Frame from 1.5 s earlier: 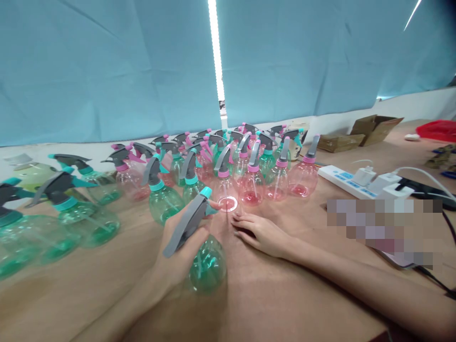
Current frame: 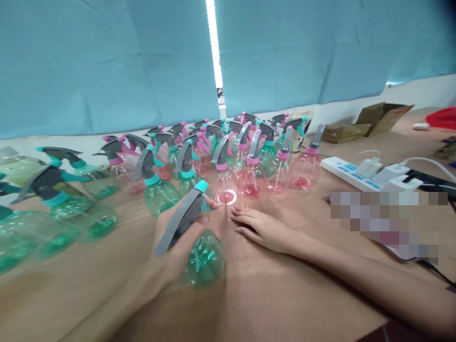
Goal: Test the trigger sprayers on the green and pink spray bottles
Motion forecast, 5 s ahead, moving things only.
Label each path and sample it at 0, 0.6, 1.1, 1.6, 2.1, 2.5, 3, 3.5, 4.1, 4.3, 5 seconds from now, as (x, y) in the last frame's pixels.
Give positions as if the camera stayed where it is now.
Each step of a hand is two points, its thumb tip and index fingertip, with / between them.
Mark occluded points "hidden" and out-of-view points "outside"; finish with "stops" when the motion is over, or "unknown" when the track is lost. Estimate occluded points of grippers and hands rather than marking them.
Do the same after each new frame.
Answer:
left hand: (209, 217)/(214, 210) (207, 218)/(208, 216) (206, 214)/(211, 202) (208, 214)/(215, 199) (207, 212)/(214, 199) (207, 213)/(214, 201) (200, 220)/(208, 212) (203, 220)/(209, 213) (206, 216)/(211, 208) (205, 217)/(210, 204) (204, 216)/(210, 204)

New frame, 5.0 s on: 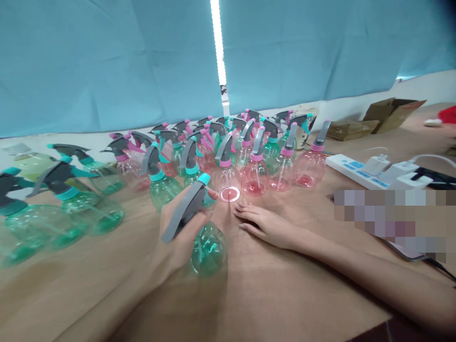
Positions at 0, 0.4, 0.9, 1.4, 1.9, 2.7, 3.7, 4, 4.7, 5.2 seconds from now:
green spray bottle with gray trigger head: (204, 235) (204, 235) (204, 234) (203, 233) (203, 233) hidden (203, 233) (203, 233) (206, 229) (154, 231)
left hand: (208, 210)/(214, 199) (206, 211)/(210, 208) (206, 212)/(214, 197) (210, 210)/(216, 191) (210, 210)/(217, 191) unknown
right hand: (241, 227)/(230, 217) (240, 227)/(231, 216) (241, 227)/(231, 216) (241, 227)/(231, 216) (241, 226)/(230, 216) (241, 227)/(230, 217) (241, 227)/(230, 217) (240, 227)/(229, 217) (240, 227)/(230, 218) (218, 225)/(214, 218)

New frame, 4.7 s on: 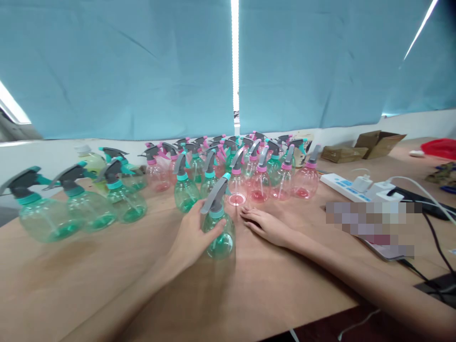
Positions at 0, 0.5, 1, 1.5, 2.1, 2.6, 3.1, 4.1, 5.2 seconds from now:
green spray bottle with gray trigger head: (217, 224) (173, 222) (162, 200) (166, 193) (159, 193) (156, 188) stops
green spray bottle with gray trigger head: (185, 186) (185, 186) (187, 191) (189, 190) (187, 199) (196, 241) (222, 233) hidden (227, 224)
left hand: (224, 218)/(220, 205) (166, 219)/(163, 215) (156, 195)/(151, 199) (160, 189)/(155, 185) (150, 208)/(148, 196) (205, 219)/(203, 204) (231, 210)/(236, 205) unknown
right hand: (246, 224)/(238, 218) (228, 221)/(224, 215) (182, 201)/(192, 181) (176, 198)/(190, 181) (175, 210)/(188, 192) (172, 273)/(195, 233) (229, 251)/(228, 220) (244, 226)/(238, 215) (246, 228)/(239, 216)

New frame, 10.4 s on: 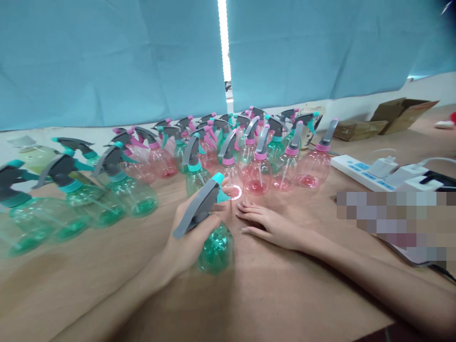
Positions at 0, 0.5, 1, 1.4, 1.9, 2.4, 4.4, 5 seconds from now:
left hand: (225, 214)/(231, 193) (223, 212)/(230, 195) (222, 212)/(227, 203) (222, 212)/(226, 207) (221, 212)/(225, 205) (221, 215)/(225, 205) (219, 212)/(219, 218) (220, 211)/(221, 208)

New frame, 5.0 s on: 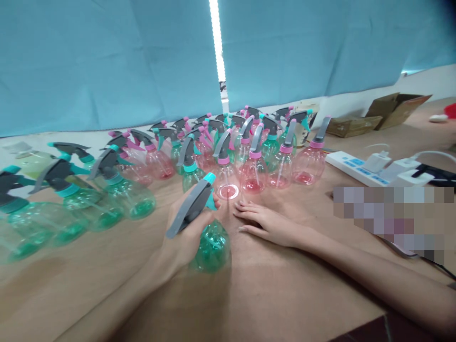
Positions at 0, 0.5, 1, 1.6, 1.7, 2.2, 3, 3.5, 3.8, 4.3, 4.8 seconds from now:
green spray bottle with gray trigger head: (205, 232) (194, 233) (183, 235) (154, 225) (155, 215) (165, 193) (157, 188) stops
green spray bottle with gray trigger head: (192, 176) (192, 176) (192, 176) (192, 176) (192, 176) (192, 176) (192, 176) (192, 176) (194, 182) (192, 195) (191, 228)
right hand: (240, 231)/(230, 216) (239, 241)/(229, 239) (196, 278)/(196, 218) (141, 250)/(151, 211) (146, 236)/(153, 201) (162, 207)/(164, 173) (155, 206)/(162, 170) (196, 191)/(203, 168) (183, 190)/(198, 167) (181, 203)/(196, 180) (185, 239)/(196, 211)

